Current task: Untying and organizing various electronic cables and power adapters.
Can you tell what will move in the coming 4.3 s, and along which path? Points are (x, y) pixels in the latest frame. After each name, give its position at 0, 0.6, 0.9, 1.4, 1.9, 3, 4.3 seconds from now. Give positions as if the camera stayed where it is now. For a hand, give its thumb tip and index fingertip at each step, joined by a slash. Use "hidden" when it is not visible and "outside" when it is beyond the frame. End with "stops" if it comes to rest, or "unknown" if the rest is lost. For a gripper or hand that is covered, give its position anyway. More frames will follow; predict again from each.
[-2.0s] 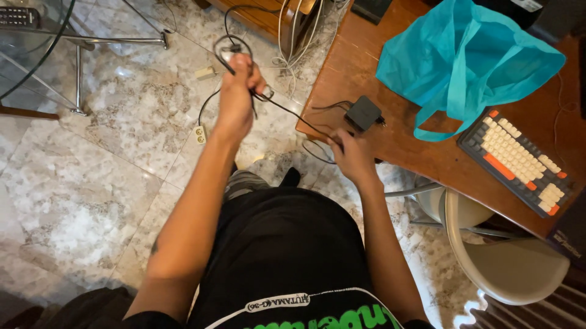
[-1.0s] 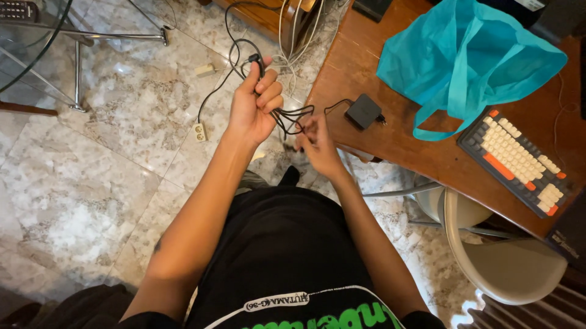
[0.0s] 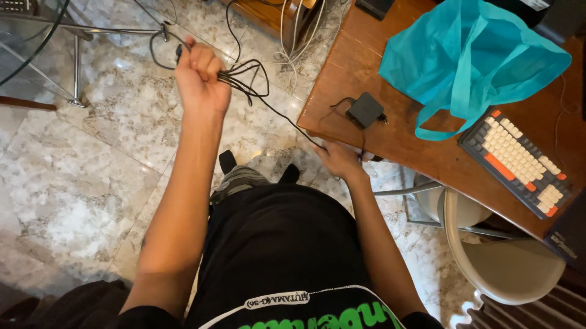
black power adapter with cable: (240, 82) (280, 114) (283, 116) (260, 90) (236, 91) (245, 95) (220, 102)
left hand: (180, 41)/(186, 40) (245, 71)/(254, 73) (244, 66)/(254, 72) (181, 60)/(202, 69) (182, 46)/(210, 62) (228, 66)/(235, 82) (183, 53)/(195, 70)
right hand: (313, 144)/(319, 145) (283, 140)/(297, 98) (294, 147)/(304, 124) (296, 149)/(292, 141) (299, 152)/(300, 149) (341, 125)/(343, 122) (356, 133)/(358, 115)

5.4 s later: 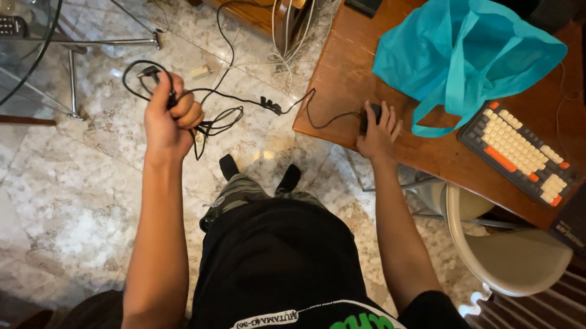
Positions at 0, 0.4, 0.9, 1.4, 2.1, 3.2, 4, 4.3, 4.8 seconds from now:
black power adapter with cable: (209, 117) (194, 116) (167, 98) (222, 112) (257, 110) (257, 116) (260, 124) (238, 114) (221, 129)
left hand: (159, 74)/(176, 92) (151, 81)/(166, 105) (128, 67)/(135, 85) (199, 73)/(200, 100) (262, 125)/(259, 127) (238, 52)/(249, 74) (231, 64)/(244, 78) (206, 51)/(216, 68) (217, 71)/(219, 91)
right hand: (362, 139)/(368, 103) (284, 127)/(274, 121) (293, 150)/(301, 126) (302, 149)/(294, 133) (262, 113)/(272, 114) (242, 137)/(260, 99) (260, 130)/(267, 127) (279, 136)/(276, 125) (333, 135)/(330, 130)

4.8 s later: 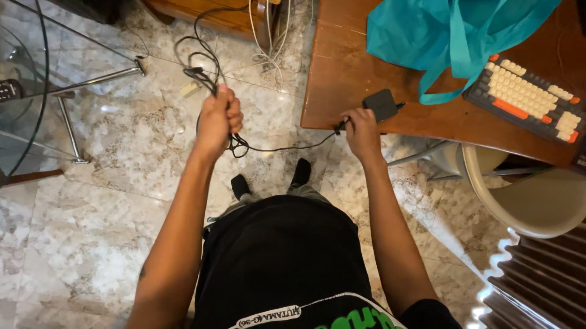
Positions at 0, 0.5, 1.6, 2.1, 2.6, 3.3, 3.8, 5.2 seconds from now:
black power adapter with cable: (238, 141) (314, 105) (327, 142) (326, 132) (326, 122) (333, 123) (337, 124) (341, 122)
left hand: (223, 85)/(229, 103) (327, 109)/(324, 117) (322, 148)/(319, 167) (325, 145)/(318, 162) (331, 127)/(329, 122) (340, 134)/(340, 119) (343, 132)/(341, 121) (341, 123)/(343, 125)
right hand: (348, 121)/(344, 116) (322, 136)/(328, 130) (339, 118)/(342, 111) (338, 124)/(338, 119) (341, 128)/(341, 120) (342, 128)/(343, 121) (354, 129)/(360, 125) (371, 132)/(371, 130)

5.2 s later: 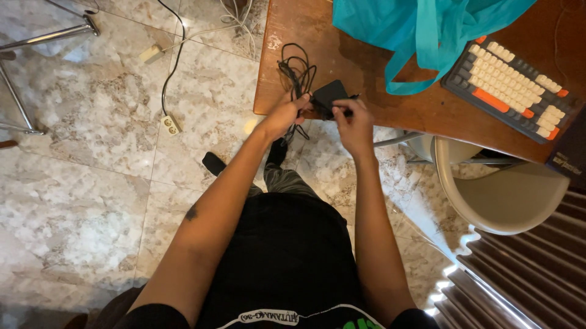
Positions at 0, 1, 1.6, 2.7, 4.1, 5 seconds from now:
black power adapter with cable: (306, 95) (313, 102) (317, 104) (317, 121) (313, 19) (268, 49)
left hand: (307, 96)/(310, 98) (316, 114)/(323, 109) (319, 120)/(313, 96) (315, 144)/(325, 130) (319, 44)/(324, 33) (264, 41)/(267, 38)
right hand: (335, 106)/(336, 104) (319, 76)/(319, 80) (298, 96)/(294, 97) (318, 97)/(313, 93) (325, 44)/(321, 30) (285, 77)/(290, 75)

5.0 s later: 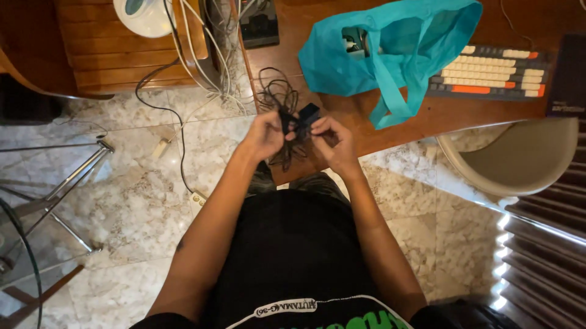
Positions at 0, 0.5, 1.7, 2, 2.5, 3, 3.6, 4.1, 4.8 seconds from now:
black power adapter with cable: (291, 121) (295, 125) (293, 139) (290, 140) (292, 140) (292, 142) (294, 142) (291, 135) (294, 127)
left hand: (285, 115)/(286, 112) (291, 103)/(295, 115) (283, 118)/(290, 121) (281, 115)/(286, 118) (286, 115)/(293, 121) (284, 114)/(289, 118) (279, 115)/(284, 121) (285, 109)/(287, 108) (290, 108)/(293, 115)
right hand: (313, 138)/(317, 135) (315, 157)/(316, 150) (298, 122)/(290, 119) (288, 133)/(282, 128) (292, 127)/(285, 122) (290, 137)/(289, 138) (305, 134)/(305, 136) (297, 134)/(292, 128) (289, 136)/(286, 129)

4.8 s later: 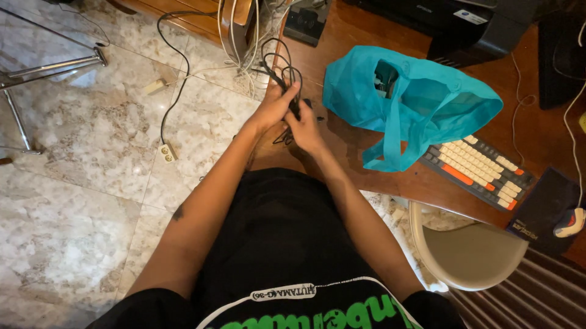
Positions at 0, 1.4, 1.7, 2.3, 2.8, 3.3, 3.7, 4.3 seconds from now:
black power adapter with cable: (293, 104) (293, 115) (297, 121) (301, 129) (306, 125) stops
left hand: (297, 83)/(297, 94) (285, 127)/(286, 115) (288, 124)/(291, 114) (298, 117)/(297, 104) (305, 112)/(304, 100) (305, 106)/(297, 96) (299, 133)/(299, 114) (304, 127)/(305, 116)
right hand: (285, 111)/(284, 103) (286, 120)/(285, 110) (287, 125)/(293, 109) (287, 136)/(300, 116) (293, 134)/(301, 128) (293, 129)/(300, 116) (303, 127)/(305, 118) (303, 130)/(302, 125)

